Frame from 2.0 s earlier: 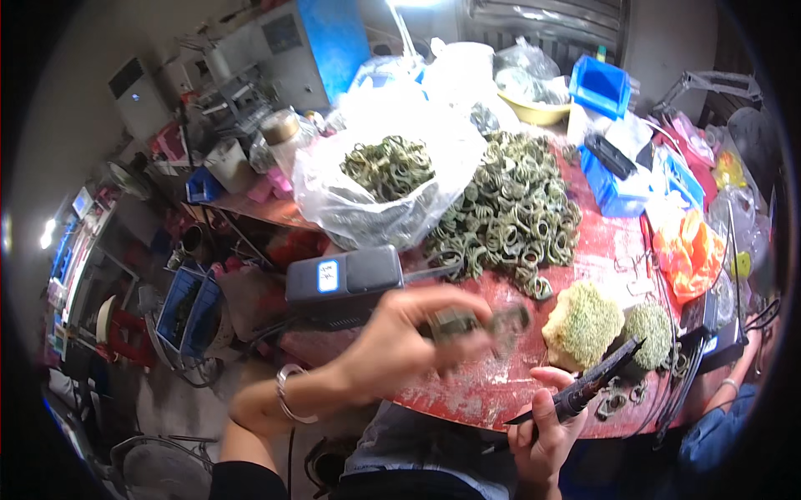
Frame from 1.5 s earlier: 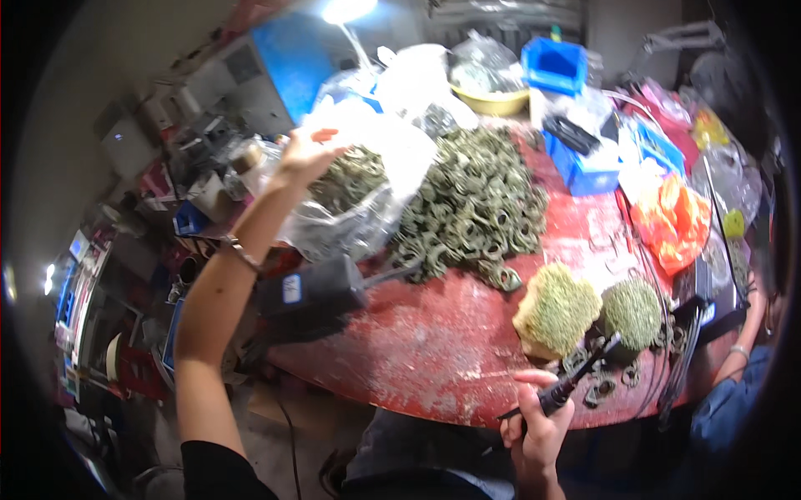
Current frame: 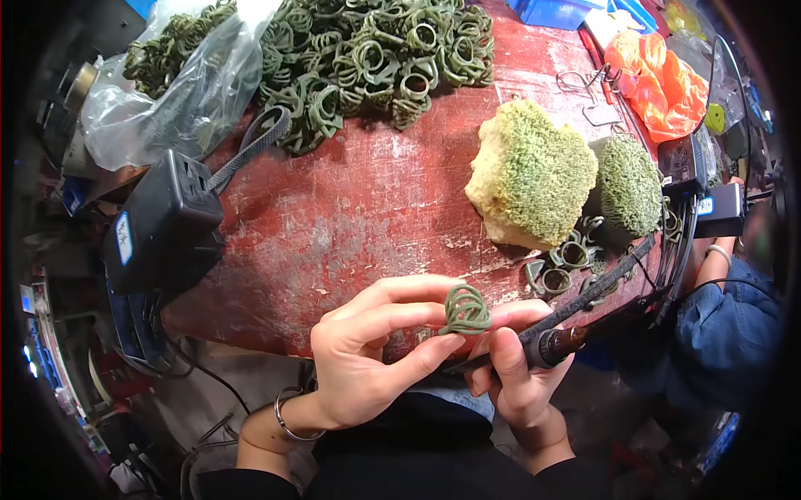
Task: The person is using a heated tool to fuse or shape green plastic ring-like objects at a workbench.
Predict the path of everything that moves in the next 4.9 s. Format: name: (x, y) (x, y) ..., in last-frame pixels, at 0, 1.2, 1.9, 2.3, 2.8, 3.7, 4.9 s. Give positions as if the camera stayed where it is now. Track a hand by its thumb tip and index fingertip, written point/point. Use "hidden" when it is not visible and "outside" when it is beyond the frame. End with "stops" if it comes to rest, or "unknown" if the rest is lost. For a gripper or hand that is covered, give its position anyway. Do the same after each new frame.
black heated soldering pen: (569, 340) (545, 343) (544, 331) (540, 326) (641, 375) (547, 339) (539, 352)
scalpel with gray wrapped handle: (569, 309) (539, 313) (537, 301) (536, 298) (591, 330) (536, 384) (523, 396)
green openwork ring with stem: (466, 310) (448, 318) (442, 317) (436, 315) (437, 306) (430, 307) (452, 344)
left hand: (447, 342)/(450, 311) (447, 355)/(425, 310) (445, 348)/(421, 278) (440, 343)/(422, 277) (442, 334)/(417, 280) (433, 326)/(418, 277) (436, 312)/(467, 288)
right hand: (495, 337)/(487, 316) (458, 344)/(467, 321) (455, 338)/(462, 318) (453, 334)/(458, 316) (576, 339)/(595, 335) (473, 374)/(504, 327) (445, 375)/(458, 348)

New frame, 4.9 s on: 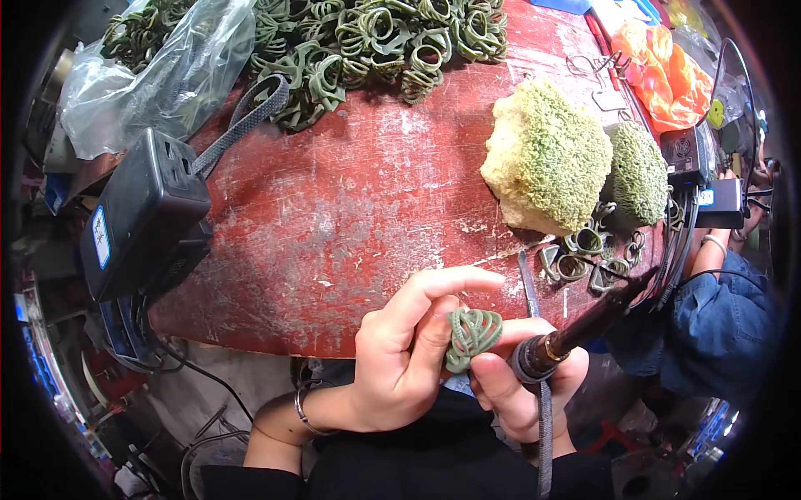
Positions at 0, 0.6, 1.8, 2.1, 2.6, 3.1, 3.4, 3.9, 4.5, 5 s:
black heated soldering pen: (559, 341) (550, 321) (566, 320) (569, 300) (568, 312) (575, 318) (586, 324) (614, 326) (608, 355) (642, 348)
scalpel with gray wrapped handle: (544, 387) (544, 380) (550, 374) (560, 365) (555, 375) (555, 375) (565, 373) (604, 340) (556, 334) (604, 326)
green openwork ring with stem: (471, 337) (473, 321) (458, 333) (475, 344) (487, 352) (467, 354) (465, 344) (458, 322) (454, 318) (455, 313)
left hand: (454, 304)/(486, 276) (457, 358)/(470, 275) (458, 356)/(466, 283) (463, 366)/(472, 292) (478, 380)/(470, 315) (481, 376)/(454, 319) (481, 371)/(454, 309) (460, 340)/(454, 283) (450, 328)/(450, 280) (458, 328)/(458, 272)
right hand: (462, 370)/(474, 340) (470, 347)/(484, 303) (490, 339)/(503, 311) (496, 331)/(494, 316) (496, 333)/(491, 320) (493, 336)/(489, 322) (508, 340)/(503, 328) (548, 324)/(538, 296) (512, 333)/(514, 311) (571, 318)/(583, 300)

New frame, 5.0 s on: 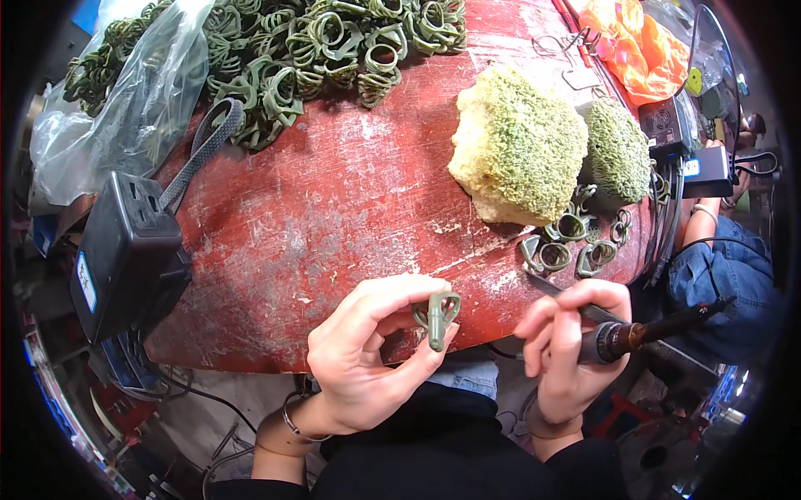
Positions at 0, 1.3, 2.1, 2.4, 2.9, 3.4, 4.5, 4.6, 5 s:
black heated soldering pen: (636, 335) (630, 355) (508, 333) (507, 331) (518, 330) (512, 332) (520, 331) (529, 330) (515, 331)
scalpel with gray wrapped handle: (595, 315) (608, 331) (538, 369) stops
green openwork ring with stem: (438, 317) (444, 323) (407, 305) (407, 304) (404, 304) (406, 303) (404, 304) (405, 305) (407, 314)
left hand: (443, 331)/(436, 277) (449, 339)/(431, 287) (415, 321)/(397, 264) (412, 320)/(398, 264) (416, 321)/(396, 264) (413, 322)/(395, 261) (418, 320)/(395, 264) (421, 320)/(396, 266) (424, 323)/(393, 275)
right hand: (559, 310)/(570, 290) (553, 321)/(569, 297) (478, 361)/(517, 327) (478, 360)/(517, 328) (483, 359)/(518, 329) (480, 360)/(516, 328) (487, 358)/(519, 328) (492, 360)/(521, 330) (482, 359)/(518, 327)

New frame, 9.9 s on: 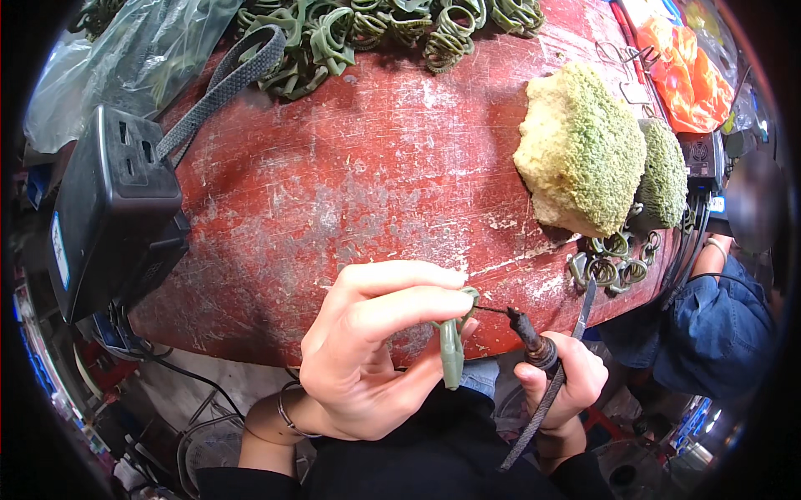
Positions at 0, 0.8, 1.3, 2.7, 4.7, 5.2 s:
black heated soldering pen: (534, 344) (631, 276) (643, 263) hidden (541, 333) (541, 335)
scalpel with gray wrapped handle: (557, 381) (611, 351) (626, 329) hidden (564, 377) (564, 378)
green openwork ring with stem: (454, 334) (434, 326) (417, 313) hidden hidden (447, 311)
left hand: (452, 333)/(437, 291) (457, 327)/(441, 282) (450, 325)/(427, 267) unknown
right hand: (498, 369)/(538, 338) (603, 295)/(623, 290) (625, 281)/(643, 284) unknown

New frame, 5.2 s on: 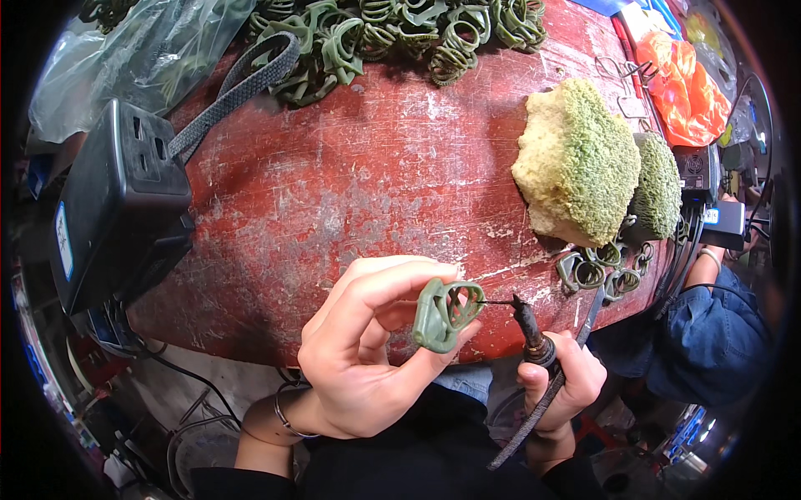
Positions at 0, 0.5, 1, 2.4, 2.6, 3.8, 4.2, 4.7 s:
black heated soldering pen: (534, 340) (533, 341) (531, 342) (535, 338) (534, 338) (541, 342) (572, 347) (593, 355)
scalpel with gray wrapped handle: (557, 382) (556, 383) (554, 383) (556, 379) (555, 381) (558, 381) (562, 394) (566, 408)
green openwork ring with stem: (446, 314) (446, 316) (445, 318) (456, 320) (453, 322) (447, 317) (476, 318) (479, 314)
left hand: (468, 330)/(437, 273) (463, 330)/(439, 269) (459, 333)/(438, 271) (465, 332)/(446, 279) (466, 336)/(445, 281) (465, 331)/(439, 275) (461, 332)/(448, 279) (470, 343)/(443, 290)

